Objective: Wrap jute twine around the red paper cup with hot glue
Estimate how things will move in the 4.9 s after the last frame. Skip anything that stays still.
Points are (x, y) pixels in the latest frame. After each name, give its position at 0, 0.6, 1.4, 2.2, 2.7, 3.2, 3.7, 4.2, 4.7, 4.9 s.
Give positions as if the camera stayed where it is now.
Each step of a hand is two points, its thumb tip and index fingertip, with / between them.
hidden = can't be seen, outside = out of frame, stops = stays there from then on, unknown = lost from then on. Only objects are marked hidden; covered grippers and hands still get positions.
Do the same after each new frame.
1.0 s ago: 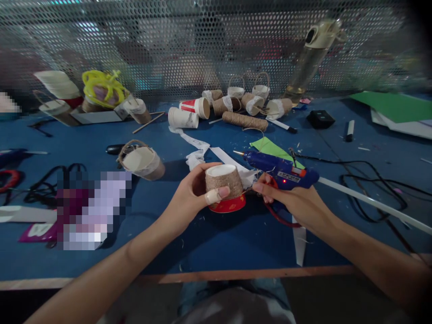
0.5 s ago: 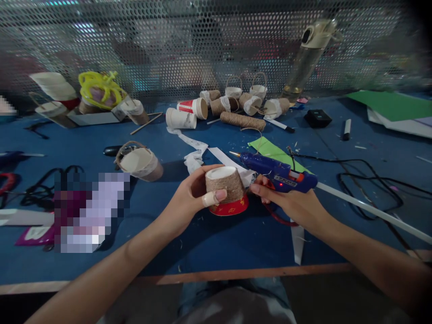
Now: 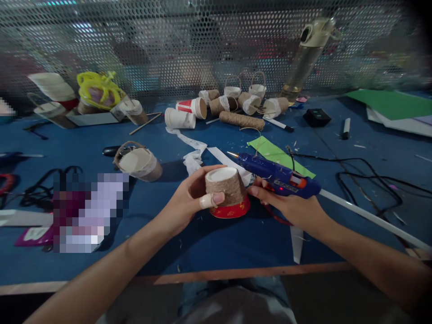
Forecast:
red paper cup wrapped in twine: (227, 193) (227, 194) (226, 196) (212, 197) (205, 180) (202, 179) (206, 178) stops
blue hot glue gun: (278, 176) (280, 178) (279, 187) (270, 180) (312, 208) (282, 208) (277, 214) stops
left hand: (226, 197)/(227, 171) (222, 195)/(227, 171) (216, 189)/(224, 169) (198, 191)/(220, 164) (191, 171)/(210, 158) (189, 170)/(206, 156) (201, 176)/(207, 155) (204, 175)/(208, 154) (201, 172)/(205, 152) (200, 171)/(207, 156)
right hand: (251, 188)/(259, 189) (250, 189)/(259, 186) (250, 196)/(257, 191) (251, 192)/(254, 184) (264, 218)/(278, 207) (262, 208)/(277, 210) (262, 199)/(277, 210) (265, 195)/(277, 209) stops

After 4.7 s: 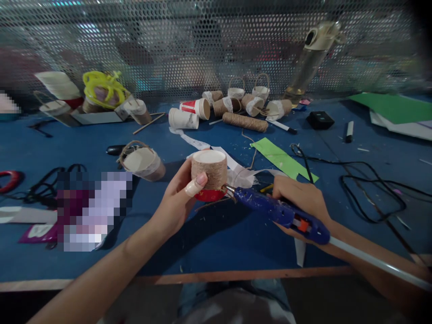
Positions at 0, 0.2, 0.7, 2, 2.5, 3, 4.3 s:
red paper cup wrapped in twine: (209, 176) (211, 176) (211, 178) (210, 178) (208, 177) (210, 178) (222, 177)
blue hot glue gun: (279, 212) (280, 215) (279, 217) (280, 215) (282, 211) (280, 211) (285, 192)
left hand: (206, 172)/(210, 152) (205, 171)/(212, 156) (204, 172)/(213, 159) (196, 163)/(208, 161) (192, 163)/(197, 163) (194, 162)/(199, 162) (219, 174)/(217, 159)
right hand: (270, 198)/(283, 210) (270, 196)/(283, 211) (272, 198)/(282, 212) (273, 198)/(285, 212) (271, 200)/(285, 208) (270, 199)/(283, 207) (255, 197)/(259, 189)

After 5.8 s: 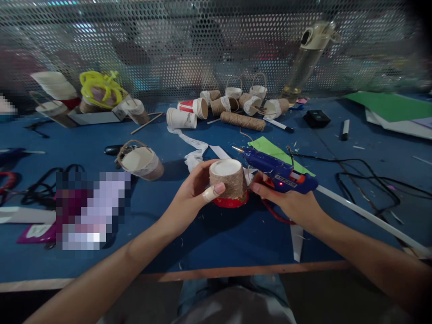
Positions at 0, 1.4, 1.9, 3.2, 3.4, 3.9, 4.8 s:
red paper cup wrapped in twine: (228, 184) (230, 186) (230, 187) (223, 188) (219, 187) (213, 180) (205, 176)
blue hot glue gun: (278, 172) (279, 175) (280, 175) (278, 181) (274, 177) (301, 181) (282, 199)
left hand: (224, 184)/(222, 165) (229, 191)/(230, 165) (228, 194)/(229, 166) (223, 195)/(225, 166) (212, 189)/(220, 162) (202, 179)/(214, 157) (200, 174)/(206, 150)
right hand: (252, 185)/(257, 184) (251, 185)/(259, 185) (251, 186)/(261, 185) (252, 197)/(259, 186) (254, 191)/(258, 182) (258, 190)/(271, 185) (263, 200)/(282, 204)

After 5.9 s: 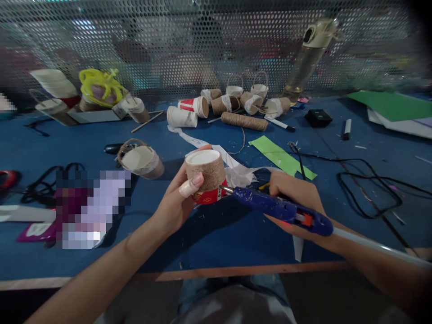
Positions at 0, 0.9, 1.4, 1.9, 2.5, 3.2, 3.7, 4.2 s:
red paper cup wrapped in twine: (206, 176) (207, 175) (207, 174) (207, 174) (207, 174) (210, 174) (224, 178) (225, 179)
blue hot glue gun: (280, 209) (281, 203) (281, 204) (281, 202) (280, 203) (290, 189) (281, 192) (283, 190)
left hand: (204, 173)/(208, 148) (195, 162)/(208, 157) (193, 160)/(202, 160) (191, 157)/(205, 158) (190, 159)/(202, 158) (191, 160)/(203, 160) (215, 173)/(220, 158) (217, 175)/(219, 159)
right hand: (264, 204)/(282, 206) (265, 199)/(285, 204) (266, 199)/(287, 205) (266, 198)/(287, 204) (264, 199)/(285, 204) (263, 188)/(274, 192) (250, 201)/(256, 190) (251, 195)/(256, 188)

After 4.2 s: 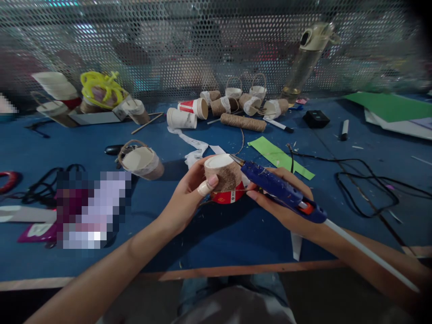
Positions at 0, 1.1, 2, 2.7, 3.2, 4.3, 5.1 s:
red paper cup wrapped in twine: (224, 179) (229, 182) (228, 185) (228, 183) (228, 183) (219, 180) (212, 173)
blue hot glue gun: (281, 190) (278, 173) (276, 179) (277, 173) (277, 173) (275, 172) (332, 182)
left hand: (216, 175)/(218, 159) (224, 184)/(223, 162) (232, 194)/(226, 165) (229, 190)/(225, 164) (227, 190)/(225, 164) (218, 182)/(221, 160) (204, 172)/(213, 158)
right hand: (250, 195)/(254, 188) (250, 187)/(261, 186) (246, 190)/(258, 189) (250, 187)/(257, 184) (249, 185)/(259, 182) (251, 183)/(259, 175) (272, 188)/(285, 183)

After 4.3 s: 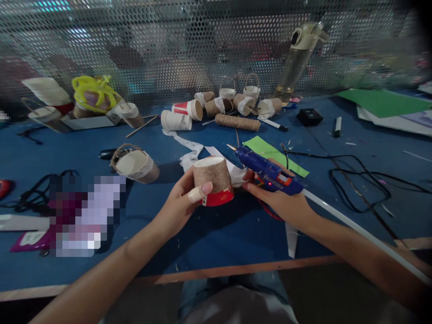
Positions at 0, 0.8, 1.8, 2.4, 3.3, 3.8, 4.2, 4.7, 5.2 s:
red paper cup wrapped in twine: (213, 182) (205, 175) (199, 176) stops
blue hot glue gun: (268, 171) (321, 180) (273, 205) (272, 206) (271, 202) stops
left hand: (212, 183)/(215, 161) (196, 174)/(207, 159) (194, 175)/(201, 156) (194, 175)/(201, 154) (190, 172)/(200, 157) (186, 168)/(200, 153) (182, 164)/(201, 158) (183, 163)/(201, 156) (183, 164)/(200, 162)
right hand: (245, 183)/(253, 175) (264, 188)/(277, 182) (256, 202)/(271, 205) (258, 201)/(272, 205) (260, 200)/(276, 204) stops

